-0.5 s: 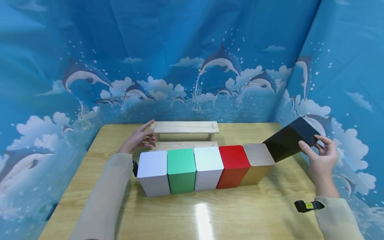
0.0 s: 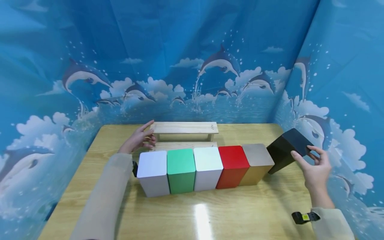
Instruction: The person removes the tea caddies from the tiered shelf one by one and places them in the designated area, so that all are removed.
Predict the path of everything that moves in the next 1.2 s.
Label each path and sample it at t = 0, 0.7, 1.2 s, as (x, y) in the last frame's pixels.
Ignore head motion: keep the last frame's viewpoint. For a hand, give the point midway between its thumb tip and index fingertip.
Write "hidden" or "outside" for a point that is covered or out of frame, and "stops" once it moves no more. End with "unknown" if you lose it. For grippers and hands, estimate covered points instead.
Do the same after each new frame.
black tea caddy: (287, 149) (281, 158) (279, 159)
right hand: (301, 150) (289, 157) (286, 160)

